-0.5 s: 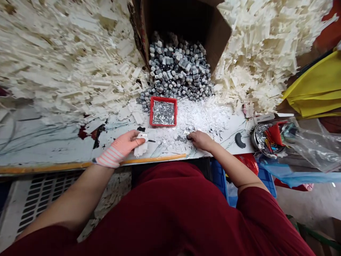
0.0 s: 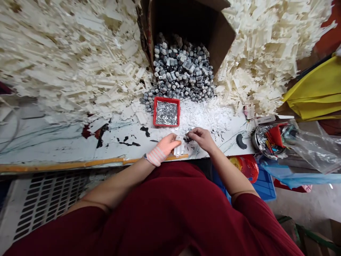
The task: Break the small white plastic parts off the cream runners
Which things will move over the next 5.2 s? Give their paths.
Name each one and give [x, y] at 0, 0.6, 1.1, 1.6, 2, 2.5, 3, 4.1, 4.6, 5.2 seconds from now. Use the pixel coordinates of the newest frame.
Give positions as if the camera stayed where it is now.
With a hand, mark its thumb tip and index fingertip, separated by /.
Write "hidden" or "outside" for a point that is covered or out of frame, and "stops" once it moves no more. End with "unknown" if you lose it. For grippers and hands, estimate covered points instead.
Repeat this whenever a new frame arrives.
white ribbed plastic piece: [180, 149] [175, 149] [170, 156] [171, 155] [171, 151] [174, 150] [176, 154] [171, 150] [172, 150] [174, 152]
left hand: [181, 141]/[179, 140] [177, 144]/[173, 145] [174, 151]/[170, 151] [175, 148]/[172, 147] [176, 145]/[172, 143] [176, 144]/[172, 142] [178, 149]/[172, 147] [175, 145]/[172, 142] [175, 144]/[172, 142] [178, 147]/[173, 145]
right hand: [189, 134]/[189, 134] [180, 140]/[180, 141] [174, 148]/[173, 148] [192, 135]/[189, 134] [189, 137]/[186, 136] [178, 142]/[178, 143] [178, 145]/[178, 147] [185, 133]/[186, 133] [186, 135]/[188, 135] [179, 144]/[179, 145]

